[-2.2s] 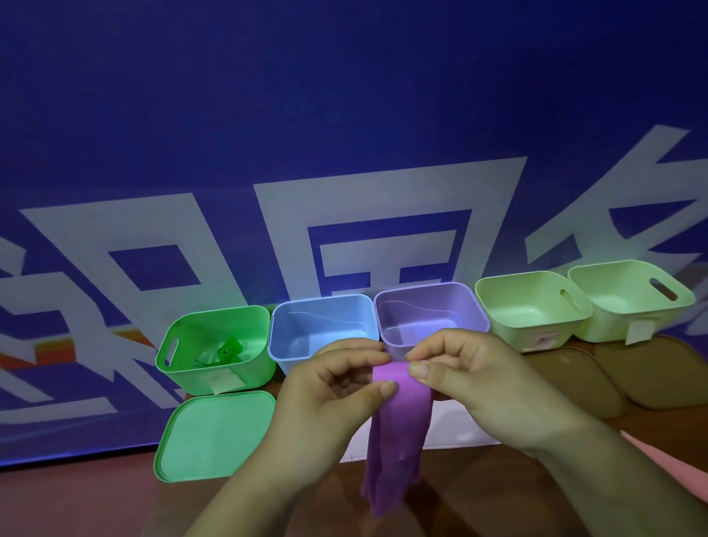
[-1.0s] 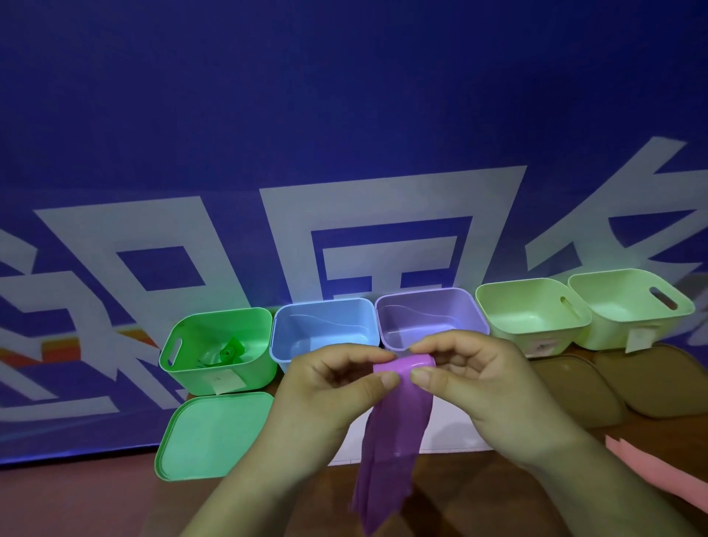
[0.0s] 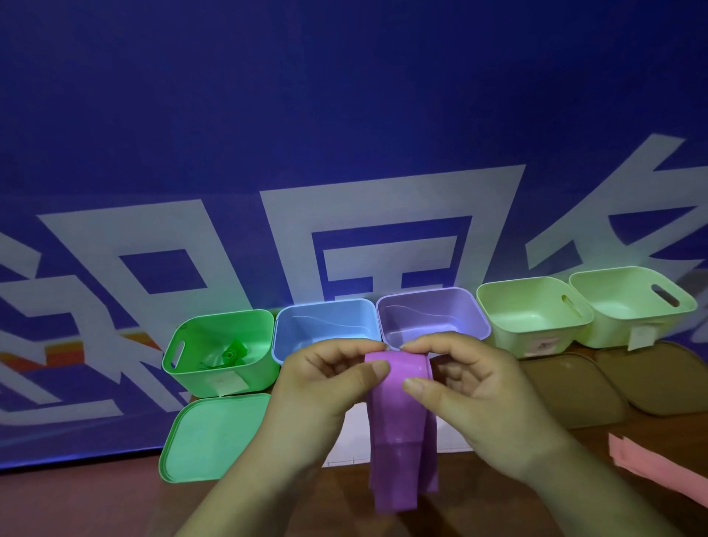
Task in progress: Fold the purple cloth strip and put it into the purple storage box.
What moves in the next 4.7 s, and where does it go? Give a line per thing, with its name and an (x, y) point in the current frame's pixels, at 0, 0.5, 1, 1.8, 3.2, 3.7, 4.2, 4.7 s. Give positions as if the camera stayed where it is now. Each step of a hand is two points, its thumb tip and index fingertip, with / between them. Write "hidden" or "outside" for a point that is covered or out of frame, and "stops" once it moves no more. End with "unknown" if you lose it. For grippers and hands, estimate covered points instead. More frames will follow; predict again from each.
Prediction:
left hand: (388, 372)/(393, 353) (406, 380)/(399, 354) (403, 393)/(397, 361) (384, 360)/(392, 354) (391, 376)/(388, 348) (391, 391)/(387, 351) (397, 383)/(389, 348) (396, 395)/(388, 358)
right hand: (407, 388)/(403, 348) (410, 369)/(409, 349) (412, 357)/(404, 355) (408, 360)/(398, 356) (413, 368)/(405, 355) (411, 372)/(404, 353) (411, 380)/(405, 355) (412, 369)/(397, 361)

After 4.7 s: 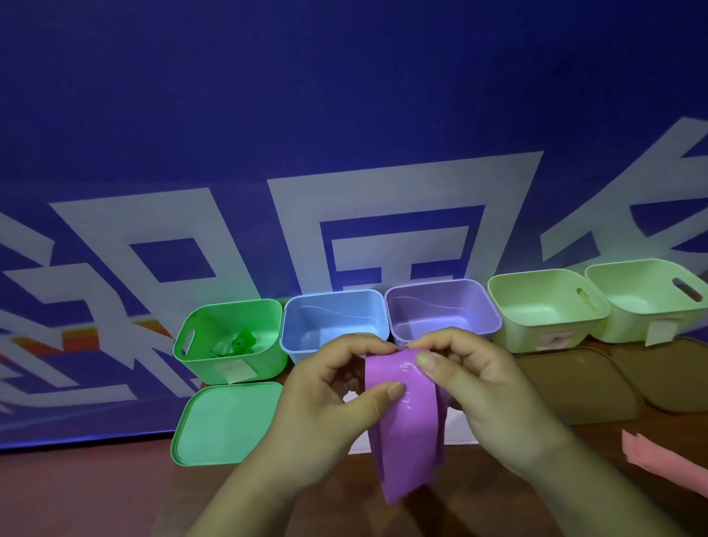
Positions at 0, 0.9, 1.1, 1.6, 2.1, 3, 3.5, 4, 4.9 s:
purple cloth strip: (407, 423) (411, 424) (414, 423) (410, 422) (415, 416) (421, 408) (418, 402) (413, 403) (420, 390)
left hand: (404, 389)/(396, 350) (402, 380)/(397, 350) (408, 396)/(396, 341) (403, 396)/(395, 349) (405, 388)/(396, 343) (412, 397)/(397, 334) (406, 387)/(394, 342) (407, 381)/(398, 345) (406, 388)/(398, 347)
right hand: (420, 362)/(405, 353) (418, 389)/(411, 349) (421, 383)/(416, 347) (423, 374)/(412, 347) (421, 385)/(415, 342) (427, 378)/(418, 342) (422, 381)/(418, 336) (425, 389)/(416, 349) (429, 391)/(422, 341)

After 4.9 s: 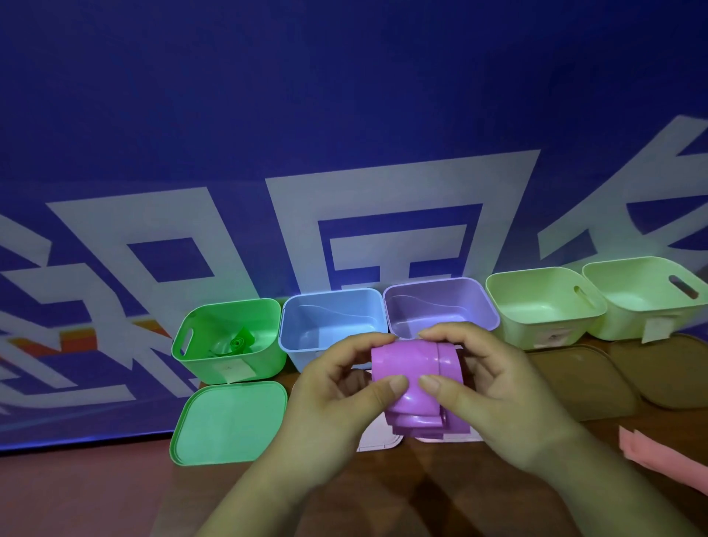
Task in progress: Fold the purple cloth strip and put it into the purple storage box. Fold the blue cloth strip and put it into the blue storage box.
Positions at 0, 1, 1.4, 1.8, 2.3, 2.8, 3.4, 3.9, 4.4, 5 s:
purple cloth strip: (418, 386) (420, 394) (416, 388) (415, 382) (427, 371) (443, 330) (440, 328) (439, 332) (433, 325) (433, 325)
left hand: (404, 385)/(396, 344) (399, 387)/(404, 363) (395, 373)/(401, 355) (414, 399)/(403, 336) (426, 385)/(418, 343) (436, 322)/(434, 306) (445, 321)/(445, 321) (444, 332)/(443, 310) (416, 358)/(409, 329) outside/(293, 529)
right hand: (427, 387)/(419, 338) (426, 360)/(417, 344) (424, 377)/(419, 358) (423, 366)/(423, 346) (443, 351)/(433, 342) (464, 316)/(456, 309) (466, 329)/(473, 319) (465, 329)/(471, 322) (460, 364)/(464, 348) (380, 521)/(377, 491)

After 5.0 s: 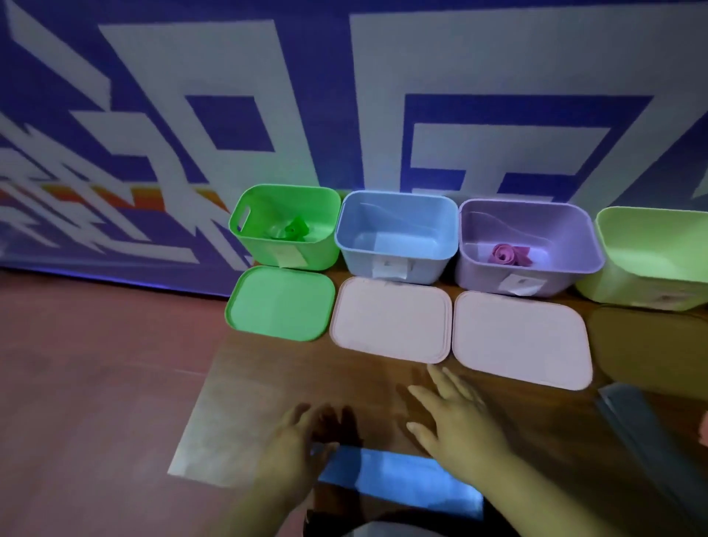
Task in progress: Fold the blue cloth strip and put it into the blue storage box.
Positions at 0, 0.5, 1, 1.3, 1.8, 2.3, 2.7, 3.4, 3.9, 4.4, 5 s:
blue cloth strip: (400, 479) (400, 479) (404, 476) (421, 482) (419, 476) (388, 405) (387, 315) (376, 380) (368, 351) (369, 364) (372, 360)
left hand: (333, 449)/(326, 408) (301, 471)/(299, 456) (291, 476)/(295, 467) (289, 484)/(294, 471) (267, 496)/(268, 491) (250, 409)/(252, 409) (244, 349)/(247, 344) (288, 330)/(282, 327) (315, 329)/(311, 332) (313, 331)/(314, 333) (311, 326)/(312, 314)
right hand: (411, 429)/(412, 401) (343, 467)/(337, 429) (338, 447)/(318, 436) (307, 448)/(304, 436) (309, 440)/(309, 438) (334, 366)/(330, 360) (372, 301)/(371, 294) (341, 363)/(334, 349) (344, 346)/(333, 338) (346, 340)/(341, 331) (353, 327)/(344, 320)

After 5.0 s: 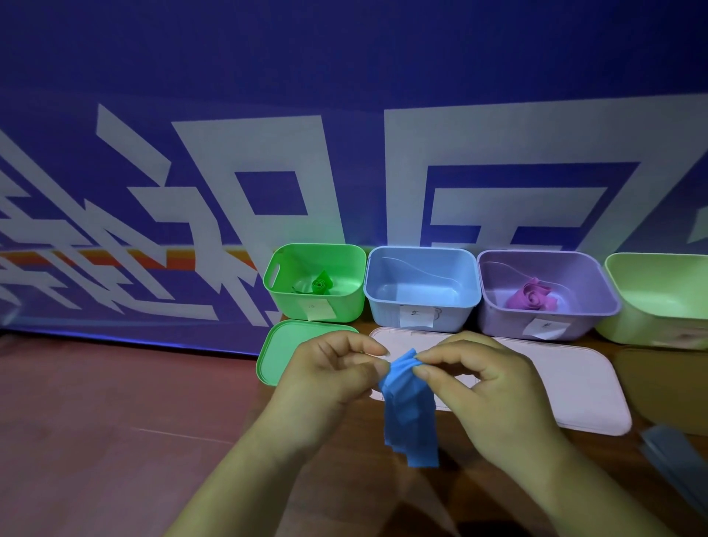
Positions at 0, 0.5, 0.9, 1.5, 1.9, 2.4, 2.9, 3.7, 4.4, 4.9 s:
blue cloth strip: (410, 410) (393, 400) (398, 410) (398, 400) (413, 405) (394, 403) (394, 418) (340, 413) (310, 402) (349, 398)
left hand: (388, 369)/(388, 358) (378, 354)/(376, 349) (389, 361)/(385, 354) (398, 366)/(388, 358) (394, 364)/(394, 354) (389, 369)/(389, 350) (379, 375)/(383, 359) (351, 375)/(355, 359) (312, 377)/(322, 351) (343, 383)/(351, 354)
right hand: (420, 369)/(415, 363) (409, 401)/(408, 397) (411, 373)/(413, 369) (415, 369)/(413, 360) (416, 363)/(417, 355) (416, 366)/(412, 361) (404, 365)/(401, 360) (366, 386)/(358, 371) (339, 377)/(333, 365) (368, 372)/(360, 364)

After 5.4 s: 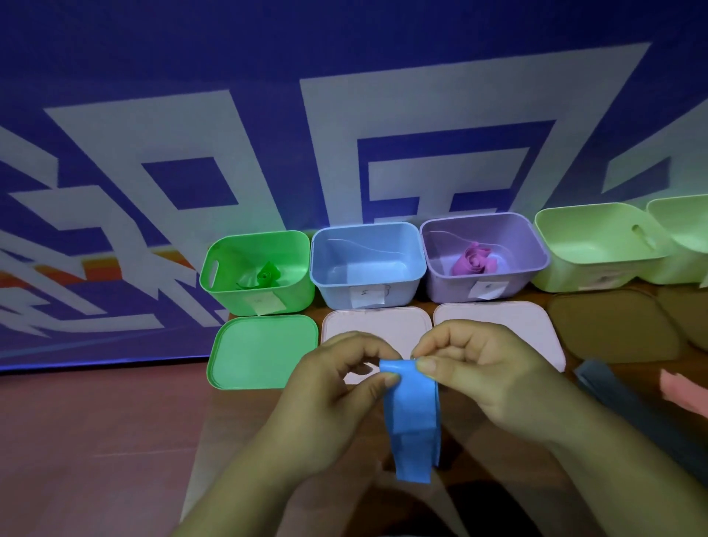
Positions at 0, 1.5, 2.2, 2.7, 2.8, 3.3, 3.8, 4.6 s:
blue cloth strip: (413, 417) (432, 385) (393, 381) (385, 374) (386, 370) (394, 389) (399, 378) (376, 376)
left hand: (392, 373)/(398, 364) (427, 364)/(420, 342) (382, 361)/(381, 336) (373, 348)/(379, 322) (373, 346)/(381, 323) (385, 358)/(382, 322) (391, 362)/(386, 327) (373, 349)/(372, 328)
right hand: (419, 365)/(409, 359) (438, 349)/(439, 340) (400, 349)/(399, 339) (395, 357)/(391, 326) (396, 358)/(392, 326) (398, 350)/(393, 323) (403, 342)/(400, 329) (392, 358)/(390, 324)

